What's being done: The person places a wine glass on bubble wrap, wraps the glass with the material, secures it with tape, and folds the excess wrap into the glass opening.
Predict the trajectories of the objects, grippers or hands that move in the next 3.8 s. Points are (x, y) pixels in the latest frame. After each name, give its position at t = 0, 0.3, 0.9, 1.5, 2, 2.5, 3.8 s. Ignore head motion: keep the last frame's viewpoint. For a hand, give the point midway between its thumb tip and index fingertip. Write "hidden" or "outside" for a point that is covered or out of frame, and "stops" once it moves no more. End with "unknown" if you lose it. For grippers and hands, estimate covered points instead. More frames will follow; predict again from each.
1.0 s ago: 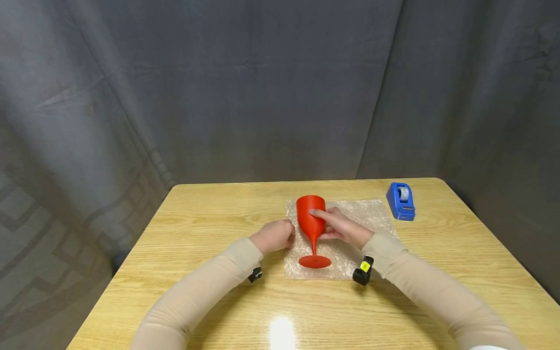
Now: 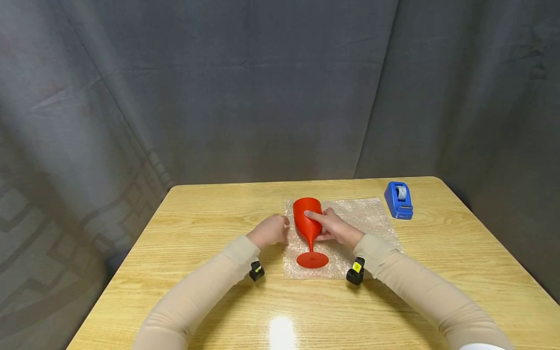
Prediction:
left hand: (291, 236) (291, 233) (301, 222) (305, 225) (314, 224) (318, 223) (309, 220)

